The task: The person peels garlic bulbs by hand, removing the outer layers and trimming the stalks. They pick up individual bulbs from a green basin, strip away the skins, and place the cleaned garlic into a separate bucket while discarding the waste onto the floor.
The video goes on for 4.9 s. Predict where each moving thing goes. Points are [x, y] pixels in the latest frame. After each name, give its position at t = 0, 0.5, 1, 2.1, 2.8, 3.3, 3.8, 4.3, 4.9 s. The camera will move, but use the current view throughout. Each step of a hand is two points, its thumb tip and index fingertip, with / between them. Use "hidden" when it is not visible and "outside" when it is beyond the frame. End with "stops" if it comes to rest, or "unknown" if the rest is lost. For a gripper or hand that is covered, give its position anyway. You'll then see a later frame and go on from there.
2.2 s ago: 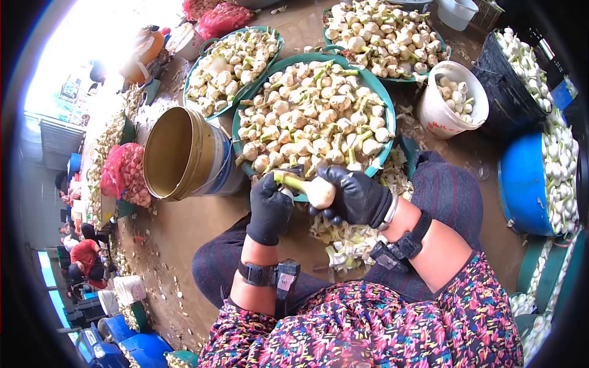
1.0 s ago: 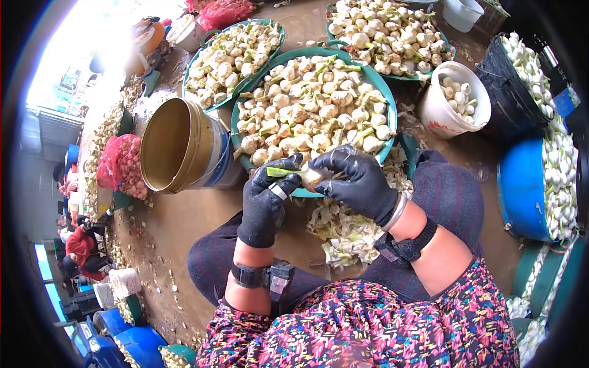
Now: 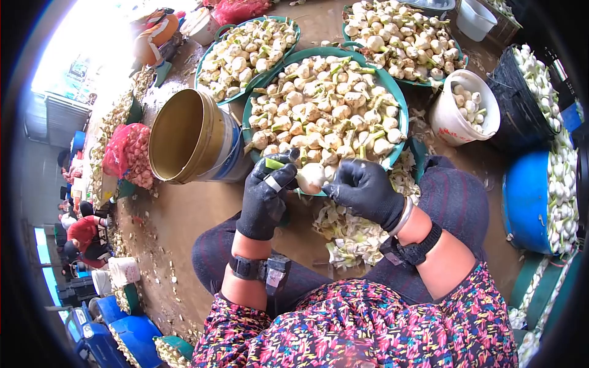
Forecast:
garlic bulb with green stalk: [310, 178] [321, 179] [319, 184] [314, 163] [323, 168] [306, 177] [319, 179] [179, 137] hidden
garlic bulb with green stalk: hidden hidden hidden hidden hidden [334, 174] [334, 174] [334, 174] [343, 154]
left hand: [289, 172]/[290, 159] [308, 175]/[308, 166] [295, 171]/[296, 164] [289, 159]/[300, 160] [321, 182]/[316, 175] [289, 199]/[280, 188] [299, 200]/[294, 194] [283, 158]/[286, 149] [332, 165]/[332, 156]
right hand: [328, 194]/[334, 192] [334, 191]/[336, 185] [331, 179]/[332, 170] [336, 170]/[334, 157] [341, 171]/[343, 169] [371, 138]/[368, 138] [337, 167]/[336, 159] [348, 209]/[356, 202] [355, 173]/[351, 139]

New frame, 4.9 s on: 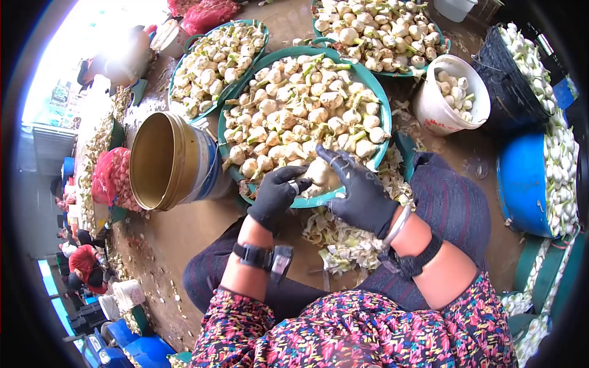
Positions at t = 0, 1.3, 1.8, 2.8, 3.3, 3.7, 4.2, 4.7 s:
garlic bulb with green stalk: [318, 172] [306, 218] [296, 202] [304, 213] [309, 212] [305, 203] [304, 199] [295, 252]
left hand: [308, 183]/[308, 171] [282, 214]/[285, 206] [280, 218]/[282, 201] [279, 221]/[276, 205] [285, 237]/[286, 210] [256, 224]/[259, 203] [293, 213]/[288, 207] [248, 213]/[252, 196]
right hand: [332, 192]/[324, 155] [314, 185]/[289, 208] [299, 203]/[287, 188] [316, 199]/[290, 198] [312, 207]/[295, 189] [317, 194]/[296, 183] [320, 191]/[303, 181] [312, 239]/[286, 222]

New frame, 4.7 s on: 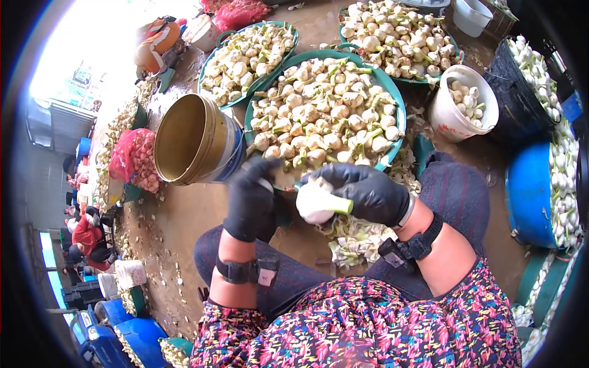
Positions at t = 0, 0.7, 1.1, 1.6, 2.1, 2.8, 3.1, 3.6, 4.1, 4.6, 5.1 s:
garlic bulb with green stalk: [316, 202] [304, 176] [310, 187] [314, 188] [322, 198] [174, 136] hidden hidden hidden hidden hidden
garlic bulb with green stalk: hidden hidden hidden hidden hidden [333, 175] [334, 172] [339, 164] [332, 180] [335, 171] [339, 182]
left hand: [272, 180]/[278, 164] [309, 190]/[298, 159] [312, 203]/[309, 168] [325, 203]/[314, 171] [312, 209]/[318, 177] [222, 153]/[229, 140] [330, 176]/[326, 165] [343, 182]/[340, 165] [318, 185]/[319, 175] [307, 178]/[312, 169] [316, 188]/[316, 176]
right hand: [331, 193]/[309, 180] [328, 184]/[328, 183] [331, 185]/[331, 188] [332, 194]/[334, 192] [337, 175]/[343, 177] [350, 172]/[357, 178] [369, 144]/[369, 139] [348, 160]/[353, 157] [329, 198]/[327, 164] [335, 176]/[331, 151] [344, 165]/[326, 174]

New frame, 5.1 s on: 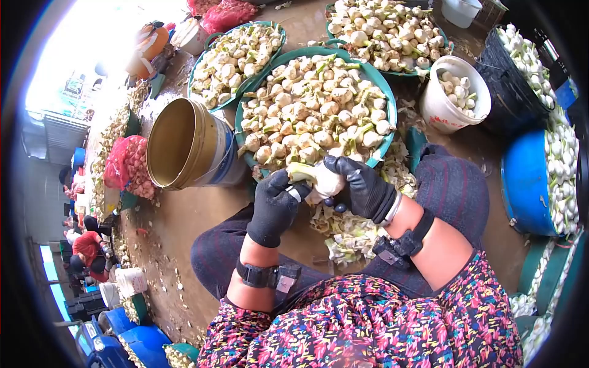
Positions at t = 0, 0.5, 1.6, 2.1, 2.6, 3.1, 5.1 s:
garlic bulb with green stalk: [328, 179] [326, 166] [292, 166] [180, 135] hidden hidden hidden
garlic bulb with thick green stalk: hidden hidden hidden [310, 155] [309, 155] [324, 156] [317, 183]
left hand: [305, 187]/[306, 174] [306, 179]/[306, 169] [277, 170]/[280, 158] [280, 165]/[281, 159] [313, 175]/[315, 171] [286, 178]/[289, 165] [288, 178]/[290, 163]
right hand: [332, 162]/[315, 171] [314, 183]/[325, 139] [330, 193]/[316, 186] [349, 135]/[348, 132] [352, 138]/[352, 136] [329, 177]/[314, 141] [323, 169]/[315, 158]

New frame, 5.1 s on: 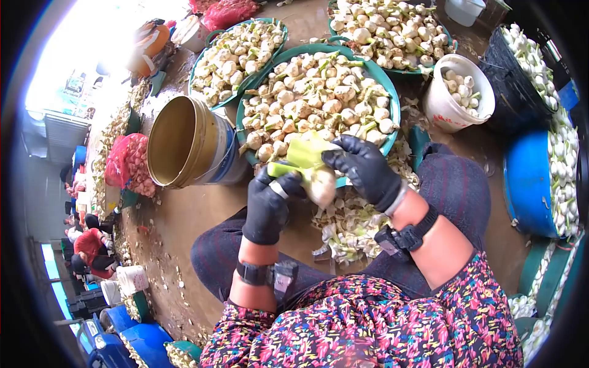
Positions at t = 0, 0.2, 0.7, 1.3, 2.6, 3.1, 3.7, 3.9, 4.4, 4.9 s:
garlic bulb with thick green stalk: [319, 185] [286, 162] [310, 178] [314, 170] [320, 173] [321, 172] [178, 137] hidden hidden hidden
left hand: [290, 179]/[292, 163] [261, 162]/[270, 156] [280, 181]/[284, 161] [298, 192]/[286, 167] [305, 204]/[323, 194] [317, 205]/[330, 196] [240, 164]/[241, 153] [318, 172]/[315, 161] [325, 159]/[325, 151] [308, 166]/[310, 157]
right hand: [326, 170]/[318, 159] [331, 225]/[331, 215] [320, 175]/[318, 160] [336, 159]/[334, 154] [338, 168]/[339, 171] [338, 168]/[339, 169] [345, 229]/[343, 226] [341, 222]/[338, 215] [329, 170]/[335, 151] [316, 192]/[322, 152]

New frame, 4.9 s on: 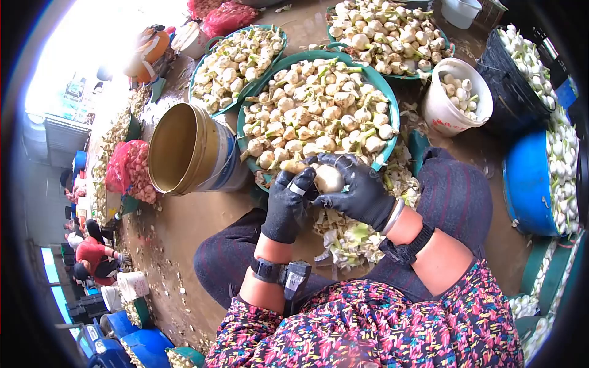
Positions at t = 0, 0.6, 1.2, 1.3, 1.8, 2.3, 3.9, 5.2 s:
garlic bulb with green stalk: [328, 178] [333, 174] [335, 186] [330, 216] [328, 193] [306, 177] [191, 144] hidden
garlic bulb with green stalk: hidden hidden hidden hidden hidden hidden [304, 176] [318, 179]
left hand: [310, 173]/[311, 164] [306, 180]/[311, 168] [314, 187]/[314, 172] [308, 183]/[312, 168] [306, 194]/[302, 169] [281, 173]/[284, 165] [290, 175]/[287, 168] [298, 187]/[305, 179]
right hand: [318, 198]/[323, 159] [335, 163]/[332, 159] [339, 163]/[332, 166] [329, 179]/[317, 192] [328, 171]/[319, 178] [329, 234]/[329, 208] [363, 142]/[362, 132] [317, 198]/[314, 161]

